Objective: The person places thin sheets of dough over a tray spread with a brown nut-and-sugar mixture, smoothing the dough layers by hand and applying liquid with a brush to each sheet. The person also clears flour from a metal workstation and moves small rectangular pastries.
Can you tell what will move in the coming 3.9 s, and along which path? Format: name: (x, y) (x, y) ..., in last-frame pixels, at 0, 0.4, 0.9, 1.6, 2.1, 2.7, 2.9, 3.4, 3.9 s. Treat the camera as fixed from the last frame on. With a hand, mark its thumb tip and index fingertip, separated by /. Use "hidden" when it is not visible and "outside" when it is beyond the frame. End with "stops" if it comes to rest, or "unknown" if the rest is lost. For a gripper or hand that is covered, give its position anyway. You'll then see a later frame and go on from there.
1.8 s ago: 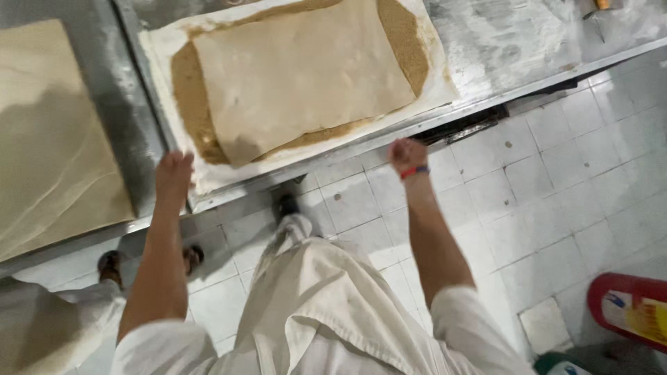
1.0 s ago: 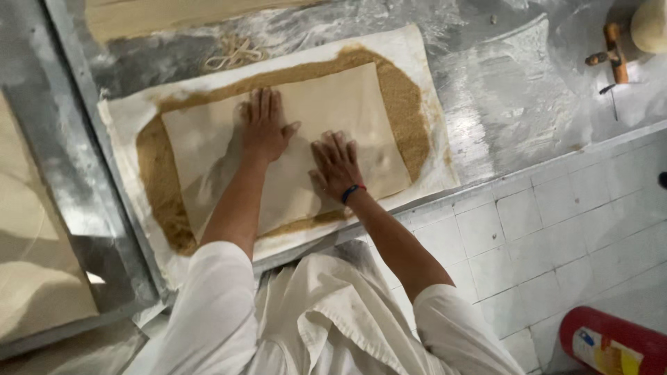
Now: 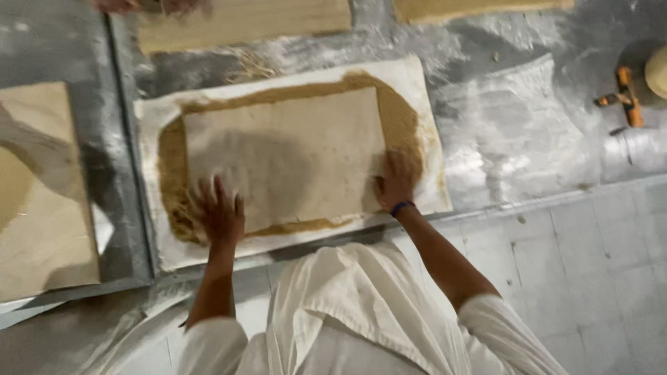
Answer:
rectangular dough sheet: (283, 158) (298, 164) (299, 168) (351, 129) outside outside outside outside outside
left hand: (244, 200)/(222, 179) (226, 221)/(191, 213) (238, 203)/(219, 193) (262, 114)/(273, 106) outside outside outside outside outside
right hand: (373, 180)/(386, 154) (393, 187)/(406, 172) (389, 168)/(382, 172) (509, 129)/(458, 101) outside outside outside outside outside

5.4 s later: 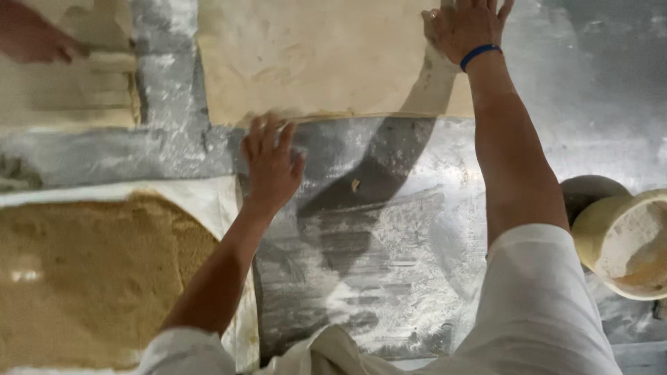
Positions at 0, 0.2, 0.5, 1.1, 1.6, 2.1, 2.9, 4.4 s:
rectangular dough sheet: (339, 52) (350, 61) (340, 78) (360, 87) (310, 130) stops
left hand: (302, 153)/(291, 124) (297, 140)/(287, 108) (304, 172)/(303, 134) (260, 193)/(228, 158) outside/(203, 371) outside outside outside
right hand: (440, 15)/outside (354, 92)/(365, 57) (328, 166)/(322, 121) (348, 163)/(354, 121) (311, 340)/(308, 322) outside outside outside

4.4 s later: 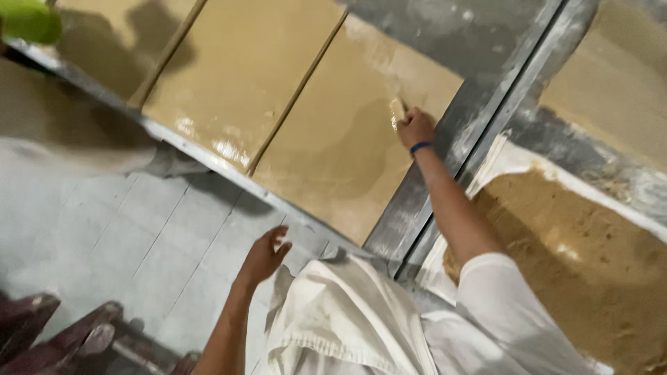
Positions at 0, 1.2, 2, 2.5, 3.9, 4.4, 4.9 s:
rounded triangular dough sheet: (349, 130) (213, 221) outside (623, 256) (592, 252) outside outside
left hand: (290, 243)/(285, 227) (156, 203)/(184, 188) outside (550, 278)/(522, 239) (516, 259)/(501, 246) outside outside
right hand: (402, 120)/(407, 115) (298, 207)/(283, 190) outside (594, 295)/(588, 292) (558, 261)/(554, 250) outside outside

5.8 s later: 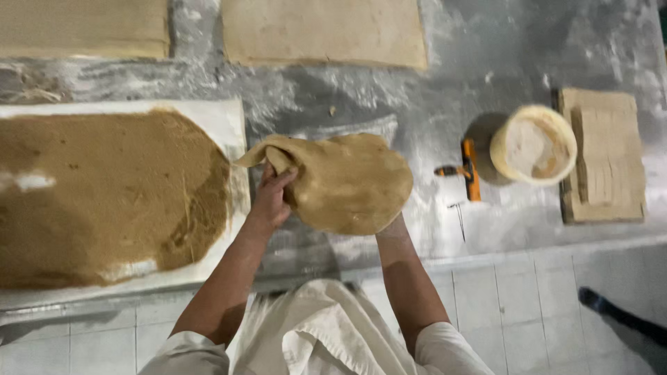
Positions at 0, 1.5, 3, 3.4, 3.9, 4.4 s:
rounded triangular dough sheet: (342, 182) outside outside stops
left hand: (293, 169)/(284, 148) (315, 82)/(306, 65) (292, 106)/(280, 85) (275, 129)/(265, 109) (206, 296)/(183, 285) outside
right hand: (381, 157)/(359, 140) (342, 47)/(341, 21) outside (319, 140)/(318, 123) (358, 200)/(356, 191) (261, 241)/(257, 232)

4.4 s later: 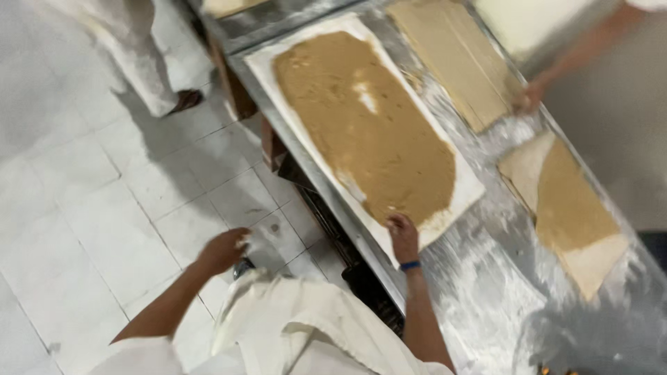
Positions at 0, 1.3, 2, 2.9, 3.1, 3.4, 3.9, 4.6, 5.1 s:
rectangular dough sheet: hidden outside outside outside outside outside outside outside (254, 91)
left hand: (246, 242)/(247, 229) (106, 127)/(103, 129) outside outside outside outside outside outside outside
right hand: (388, 220)/(390, 214) outside outside outside outside outside outside outside (262, 50)/(273, 28)

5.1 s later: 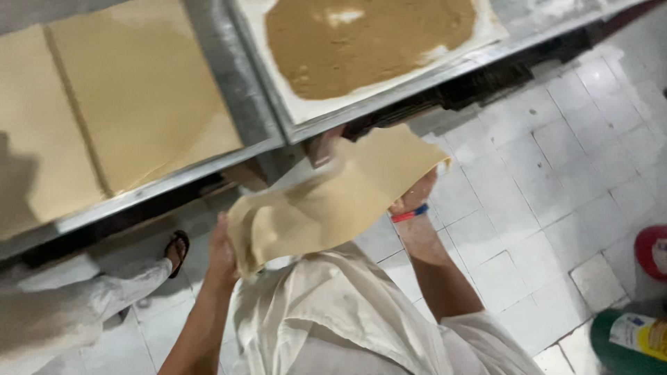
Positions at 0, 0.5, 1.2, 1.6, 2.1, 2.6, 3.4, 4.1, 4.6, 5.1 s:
rectangular dough sheet: (333, 198) (404, 69) (305, 65) (293, 76) (294, 91) (305, 92) (324, 74) outside outside outside
left hand: (220, 220)/(248, 212) (282, 27)/(302, 26) (321, 74)/(306, 61) (339, 65)/(322, 47) (324, 82)/(308, 63) (314, 86)/(291, 79) (311, 59)/(314, 68) outside outside outside
right hand: (435, 153)/(396, 134) outside (404, 9)/(401, 16) outside (428, 12)/(427, 10) (421, 45)/(424, 41) (438, 8)/(416, 6) outside outside outside

